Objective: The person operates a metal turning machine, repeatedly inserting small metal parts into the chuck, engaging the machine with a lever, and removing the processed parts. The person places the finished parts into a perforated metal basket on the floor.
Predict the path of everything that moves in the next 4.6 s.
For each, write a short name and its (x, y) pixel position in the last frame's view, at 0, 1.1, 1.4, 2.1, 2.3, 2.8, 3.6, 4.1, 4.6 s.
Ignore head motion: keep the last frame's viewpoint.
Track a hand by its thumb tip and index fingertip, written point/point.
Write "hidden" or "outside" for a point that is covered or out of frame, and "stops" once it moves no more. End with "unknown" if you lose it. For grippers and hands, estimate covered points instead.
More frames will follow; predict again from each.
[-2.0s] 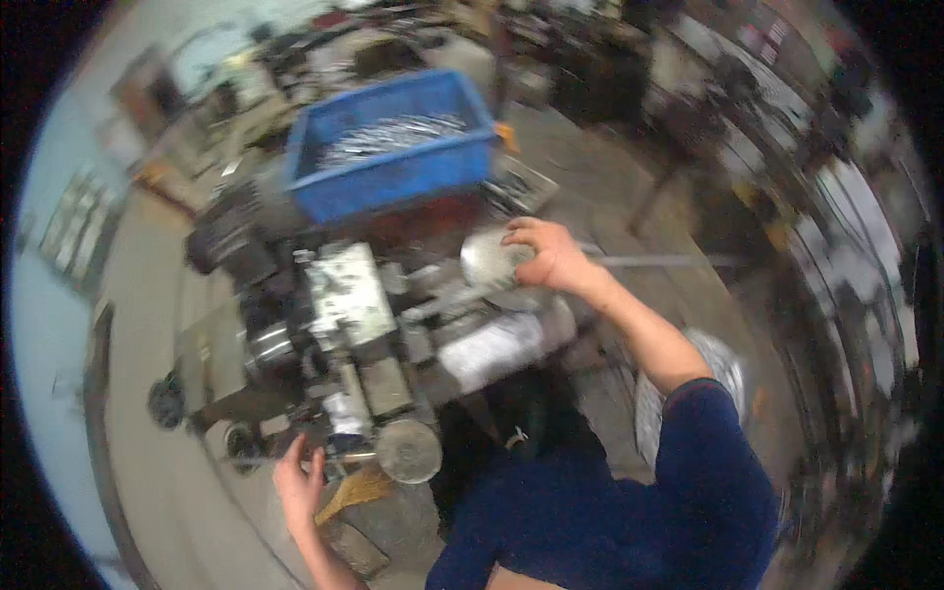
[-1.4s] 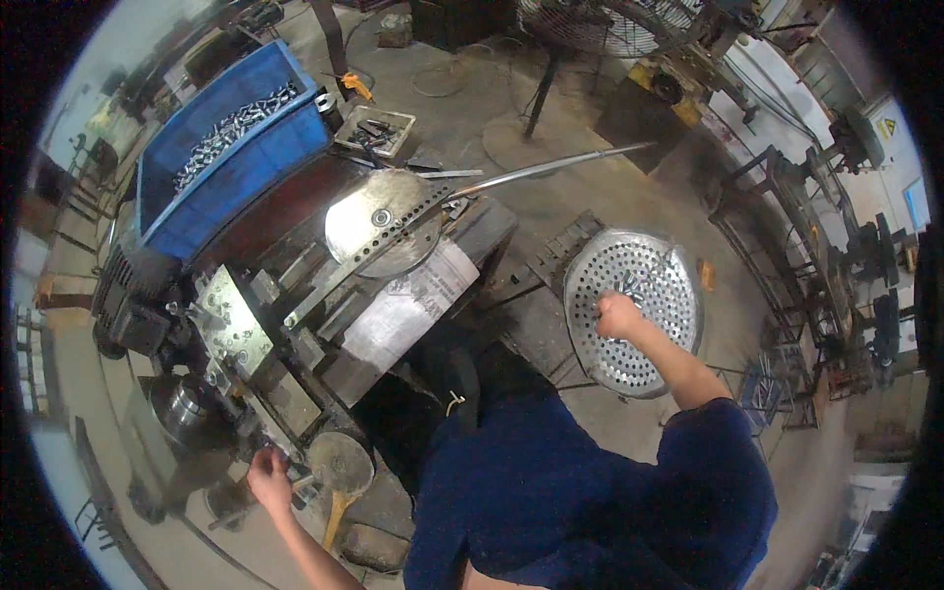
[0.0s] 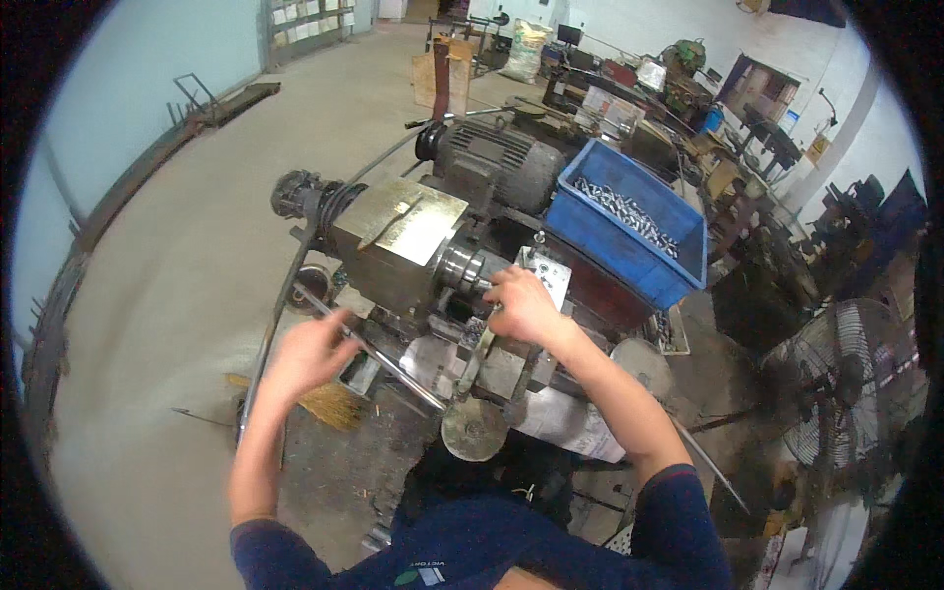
long steel chuck lever: (263, 361) (219, 310) (233, 334) stops
steel cross-slide lever with round hub: (381, 358) (381, 358) (381, 358) (370, 350) (361, 351) (364, 348) (374, 351) stops
steel feed lever on large disc: (708, 463) (708, 463) (708, 463) (680, 480) (638, 504) (621, 492) (712, 458) stops
small black switch handle: hidden hidden (351, 370) hidden hidden hidden (310, 353) (334, 378) hidden
left hand: (355, 348)/(347, 311) (225, 324)/(216, 306) (353, 381)/(343, 371) (313, 311)/(313, 320) (327, 311)/(327, 321) (327, 308)/(327, 315) (319, 355)/(313, 351) (342, 385)/(331, 373) (307, 360)/(298, 348)
right hand: (501, 321)/(494, 304) (499, 313)/(497, 296) (608, 384)/(610, 364) (675, 502)/(686, 498) (625, 533)/(631, 532) (594, 537)/(597, 531) (649, 473)/(674, 449) (633, 482)/(639, 466) (597, 359)/(596, 332)

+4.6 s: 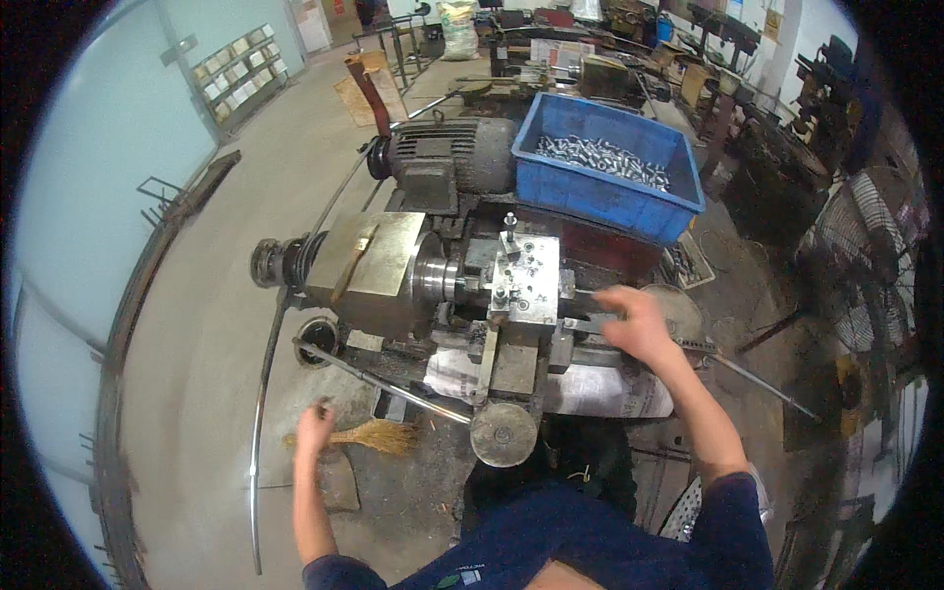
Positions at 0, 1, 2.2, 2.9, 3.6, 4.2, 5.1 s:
long steel chuck lever: (260, 413) (260, 413) (260, 413) (260, 413) (260, 413) (292, 448) (255, 410)
small shiny metal part: (470, 282) (548, 229) hidden hidden hidden hidden hidden
small shiny metal part: hidden hidden (703, 501) (606, 406) (486, 362) (469, 283) (473, 281)
left hand: (336, 410)/(326, 402) (372, 413)/(357, 389) (423, 369)/(419, 366) (567, 406)/(555, 396) (493, 366)/(483, 379) (296, 465)/(278, 451) (269, 403)/(263, 395)
right hand: (607, 326)/(598, 298) (560, 274)/(546, 231) (675, 521)/(687, 515) (604, 449)/(602, 420) (520, 396)/(502, 382) (481, 297)/(475, 290) (524, 307)/(513, 287)

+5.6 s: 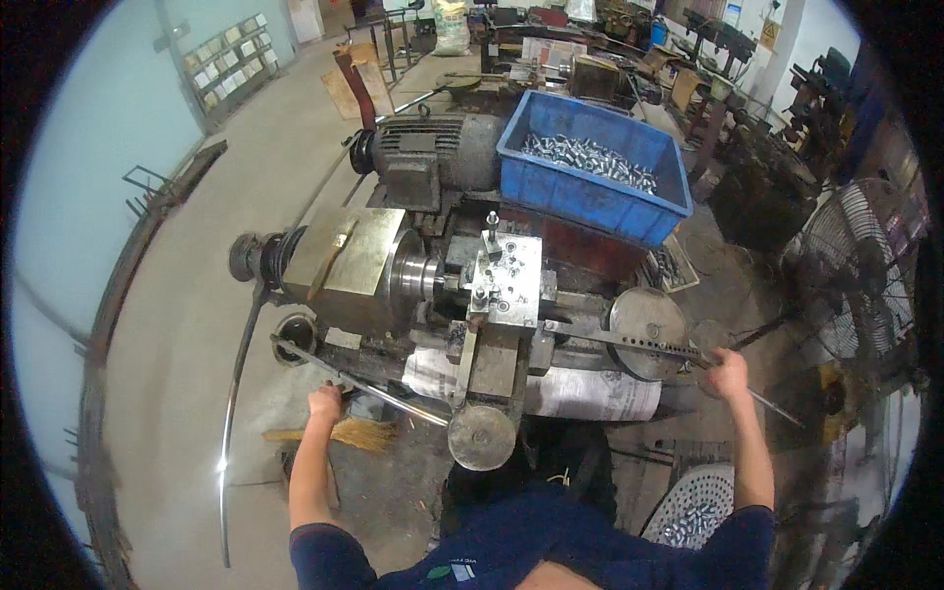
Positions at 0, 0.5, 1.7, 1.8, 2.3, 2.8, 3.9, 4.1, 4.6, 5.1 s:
long steel chuck lever: (230, 413) (230, 413) (230, 413) (230, 413) (230, 413) (230, 413) (262, 411) (274, 401) stops
steel feed lever on large disc: (758, 397) (705, 429) (741, 399) stops
small black switch handle: (338, 391) hidden hidden (326, 397) (358, 407) hidden hidden hidden hidden hidden
small shiny metal part: (450, 280) (450, 280) (450, 280) (450, 280) (450, 280) (450, 280) (519, 212) hidden hidden hidden
small shiny metal part: hidden hidden hidden hidden hidden hidden hidden hidden (692, 515) (692, 494)
left hand: (342, 400)/(339, 392) (316, 359)/(321, 369) (310, 374)/(322, 382) (337, 392)/(327, 395) (371, 409)/(356, 407) (298, 391)/(291, 381) (287, 434)/(268, 425) (349, 394)/(338, 375) (400, 370)/(394, 365) (413, 380)/(409, 371)
right hand: (713, 373)/(715, 354) (709, 460)/(720, 452) (711, 410)/(733, 384) (700, 422)/(721, 394) (678, 430)/(681, 419) (566, 314)/(561, 290) (538, 260)/(520, 212) (586, 328)/(574, 295) (685, 520)/(688, 519) (682, 500)/(688, 494)

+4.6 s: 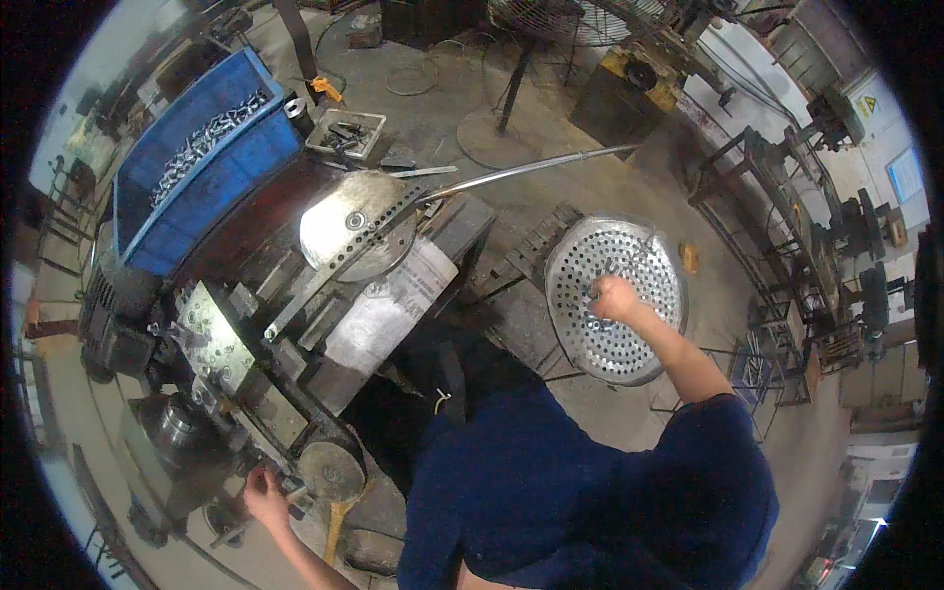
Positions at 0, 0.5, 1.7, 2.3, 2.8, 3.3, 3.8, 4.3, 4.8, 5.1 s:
steel feed lever on large disc: (531, 167) (531, 167) (531, 167) (531, 167) (531, 167) (531, 167) (537, 167) (523, 252) (493, 290) (529, 194)
square steel tool post block: (215, 339) (215, 339) (215, 339) (215, 339) (215, 339) (215, 339) (215, 339) (198, 357) (201, 360) (206, 350)
small shiny metal part: (596, 292) (575, 278) (225, 464) (195, 402) stops
left hand: (265, 470)/(261, 470) (270, 475)/(264, 470) (236, 459)/(258, 452) outside outside (276, 572)/(269, 576) (293, 515)/(282, 511) (239, 529)/(249, 528) (239, 519)/(251, 521) (240, 512)/(253, 514)
right hand: (596, 301)/(598, 296) (573, 289)/(573, 278) (270, 455)/(251, 459) (210, 400)/(207, 394) (206, 394)/(205, 385) (222, 387)/(201, 387) (461, 190)/(452, 168) (560, 278)/(560, 271) (546, 330)/(534, 318) (557, 203)/(547, 178)

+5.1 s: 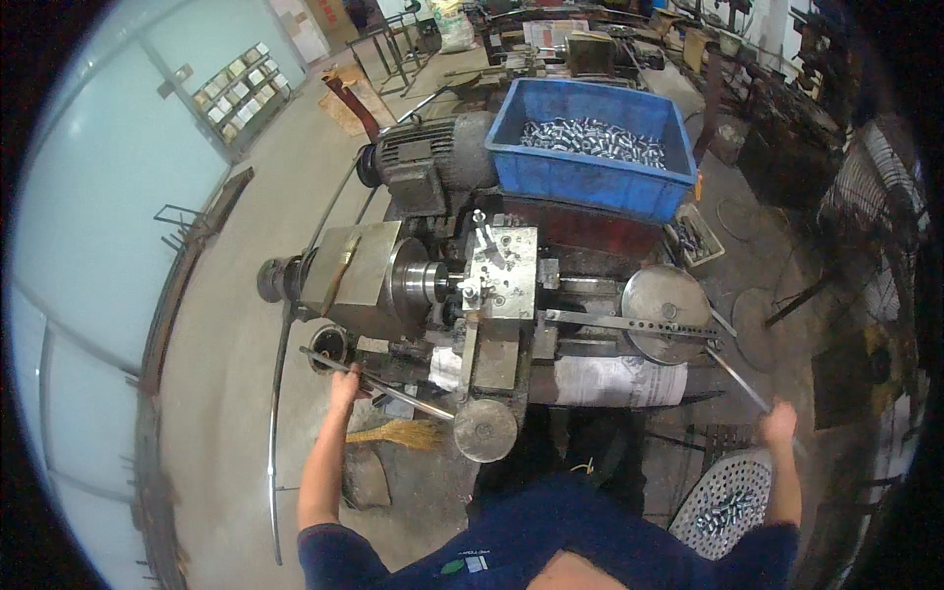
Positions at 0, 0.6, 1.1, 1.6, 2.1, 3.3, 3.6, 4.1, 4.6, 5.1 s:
long steel chuck lever: (273, 420) (273, 420) (273, 420) (273, 420) (276, 419) hidden hidden hidden (297, 439) (297, 439)
steel feed lever on large disc: (758, 400) (775, 384) stops
small shiny metal part: hidden hidden hidden hidden hidden hidden hidden (723, 488) (530, 397) (499, 387)
left hand: (358, 360)/(363, 372) (404, 403)/(391, 406) (403, 413)/(392, 412) (259, 426)/(257, 429) (266, 429)/(273, 444) (411, 373)/(406, 362) (418, 362)/(413, 361) (419, 364)/(416, 361) (519, 386)/(542, 407) (503, 392)/(499, 389)
right hand: (764, 423)/(774, 399) (718, 426)/(725, 402) (685, 358)/(684, 332) (461, 299)/(460, 285) (450, 303)/(453, 290) (734, 394)/(737, 375) (725, 505)/(728, 503) (709, 495)/(714, 495) (561, 436)/(540, 411) (527, 417)/(514, 398)

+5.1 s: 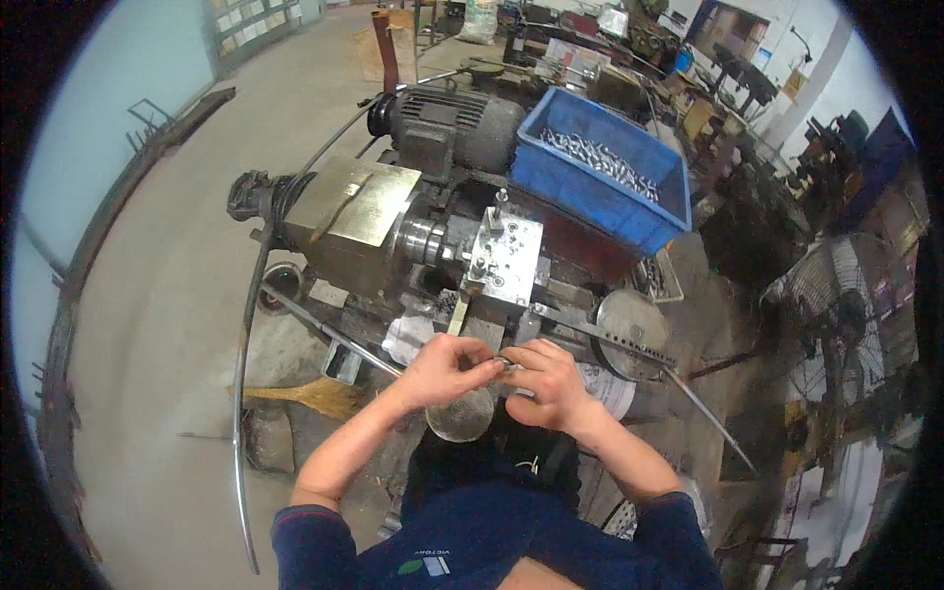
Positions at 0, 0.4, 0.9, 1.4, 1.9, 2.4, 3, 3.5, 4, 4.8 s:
long steel chuck lever: (240, 376) (242, 356) (237, 364) (195, 326) (211, 349) stops
steel feed lever on large disc: (712, 419) (712, 419) (712, 419) (712, 419) (721, 424) (670, 445) (621, 453) (709, 420) stops
small black switch handle: hidden hidden hidden hidden (323, 344) hidden hidden hidden (337, 373) hidden
small shiny metal part: (503, 361) (458, 253) (451, 256) (457, 247) stops
left hand: (498, 368)/(487, 366) (257, 369)/(243, 345) (232, 406)/(223, 406) (206, 345)/(195, 334) (321, 360)/(321, 353) (282, 309)/(291, 320) (303, 302)/(308, 319) (308, 305)/(317, 322) (346, 365)/(330, 366) (203, 333)/(197, 328)
right hand: (513, 399)/(506, 377) (467, 278)/(465, 268) (463, 273)/(459, 263) (473, 280)/(464, 261) (670, 378)/(674, 358) (667, 474)/(678, 467) (600, 502)/(605, 493) (694, 428)/(714, 411) (622, 459)/(630, 443) (480, 278)/(478, 258)

